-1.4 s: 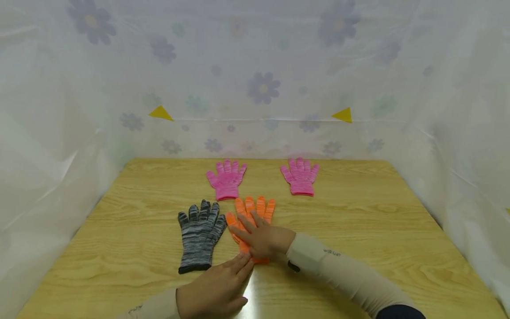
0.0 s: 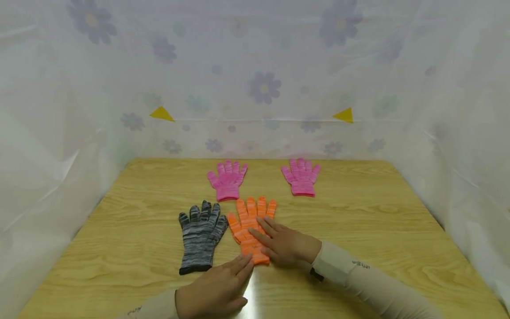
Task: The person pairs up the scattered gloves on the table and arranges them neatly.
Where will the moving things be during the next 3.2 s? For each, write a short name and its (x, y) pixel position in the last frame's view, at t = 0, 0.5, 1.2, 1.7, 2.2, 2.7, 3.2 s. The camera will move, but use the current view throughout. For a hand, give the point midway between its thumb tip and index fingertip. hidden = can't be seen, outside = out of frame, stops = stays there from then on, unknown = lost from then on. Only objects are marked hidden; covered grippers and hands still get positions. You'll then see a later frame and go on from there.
left hand: (253, 281) (254, 263) (221, 192) (217, 194) (221, 195) (222, 194) (217, 190)
right hand: (257, 240) (262, 239) (300, 237) (312, 244) (308, 250) stops

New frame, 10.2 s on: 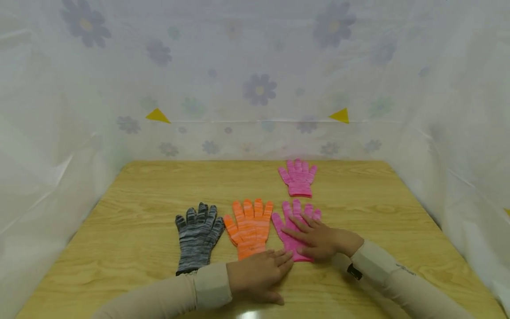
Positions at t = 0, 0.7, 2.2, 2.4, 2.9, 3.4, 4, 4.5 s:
right hand: (292, 240) (301, 239) (300, 247) (299, 244) (284, 229) (282, 228) (288, 228) unknown

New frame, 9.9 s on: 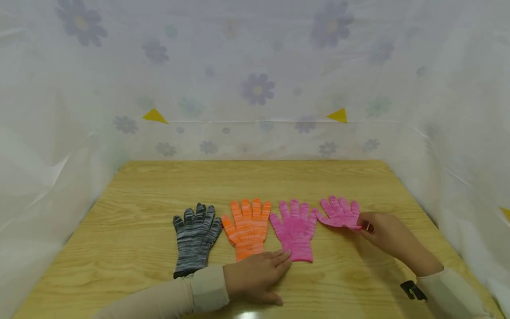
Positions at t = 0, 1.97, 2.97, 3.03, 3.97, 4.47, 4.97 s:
pink knit glove: (341, 217) (347, 228) stops
right hand: (361, 232) (354, 267) (339, 231) (338, 231) (337, 234) (341, 240) (342, 244)

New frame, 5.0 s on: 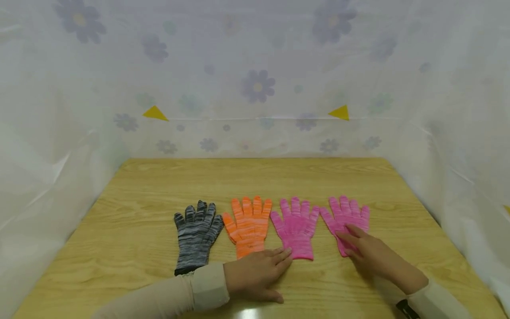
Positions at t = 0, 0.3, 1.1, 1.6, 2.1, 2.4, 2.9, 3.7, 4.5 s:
right hand: (343, 242) (344, 242) (350, 244) (345, 229) (337, 229) (336, 229) (335, 230) (358, 260) (353, 256)

